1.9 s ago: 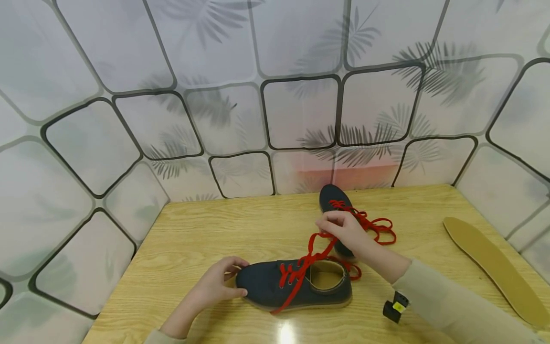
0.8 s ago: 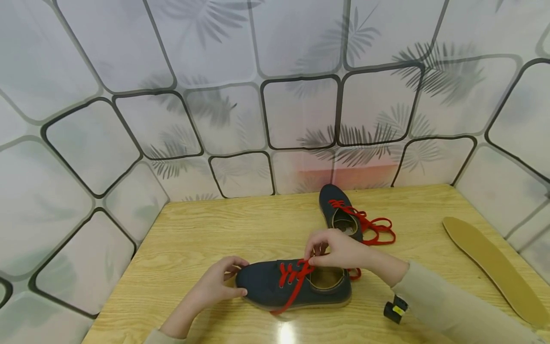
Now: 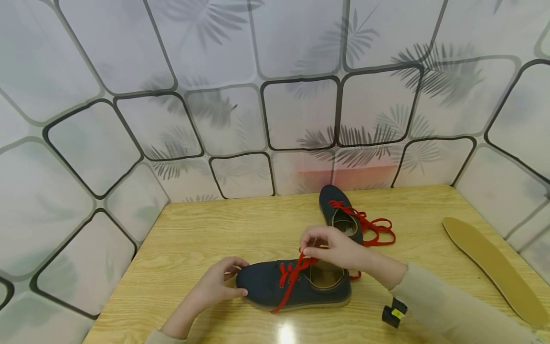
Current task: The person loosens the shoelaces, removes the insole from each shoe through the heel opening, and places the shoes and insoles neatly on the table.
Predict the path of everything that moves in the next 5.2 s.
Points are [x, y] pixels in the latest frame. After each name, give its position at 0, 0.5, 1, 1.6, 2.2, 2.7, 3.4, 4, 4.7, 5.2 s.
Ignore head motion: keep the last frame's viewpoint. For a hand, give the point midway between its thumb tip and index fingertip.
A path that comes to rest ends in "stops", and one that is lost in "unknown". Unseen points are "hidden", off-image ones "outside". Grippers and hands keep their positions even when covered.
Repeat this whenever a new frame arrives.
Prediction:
red shoelace: [301, 262] [297, 269] [299, 262] [308, 255] [308, 265] [305, 260] [312, 245] [314, 240] [308, 253] [308, 253]
right hand: [301, 253] [298, 259] [297, 249] [307, 232] [311, 261] [310, 251] [324, 206] [330, 196] [324, 229] [326, 243]

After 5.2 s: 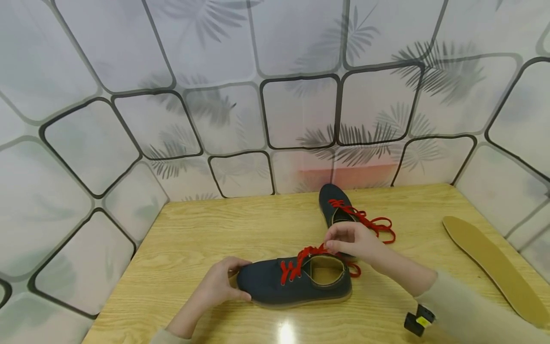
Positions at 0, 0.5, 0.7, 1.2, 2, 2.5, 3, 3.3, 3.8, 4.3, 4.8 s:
right hand: [326, 243] [321, 257] [321, 261] [320, 268] [318, 273] [318, 274] [318, 276] [321, 278] [320, 278] [319, 272] [317, 271]

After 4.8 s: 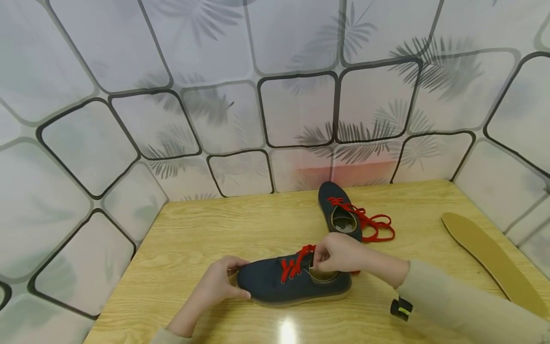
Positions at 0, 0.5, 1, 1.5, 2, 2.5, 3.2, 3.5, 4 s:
tan insole: [321, 273] [320, 272] [321, 270] [323, 269] [324, 267] [325, 266] [328, 265] [333, 263] [338, 263]
right hand: [316, 269] [320, 274] [317, 268] [315, 264] [316, 259] [324, 258] [333, 254] [342, 251] [351, 252]

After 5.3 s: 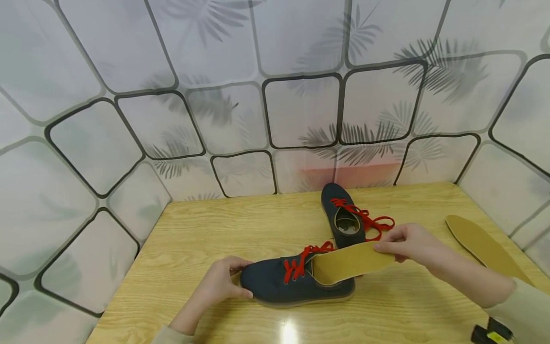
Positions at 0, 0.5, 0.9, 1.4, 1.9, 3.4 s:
tan insole: [352, 262] [355, 260] [358, 260] [363, 260] [367, 259] [390, 259]
left hand: [254, 280] [254, 280] [255, 280] [254, 280] [254, 280] [267, 267]
right hand: [375, 248] [381, 246] [386, 247] [392, 244] [400, 243] [431, 242]

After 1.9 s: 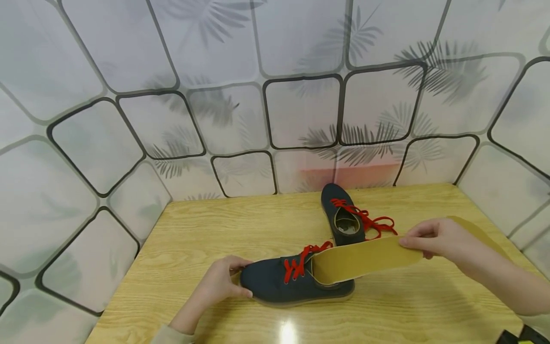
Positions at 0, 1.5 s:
tan insole: [367, 259] [389, 259]
left hand: [254, 279] [267, 266]
right hand: [399, 243] [431, 242]

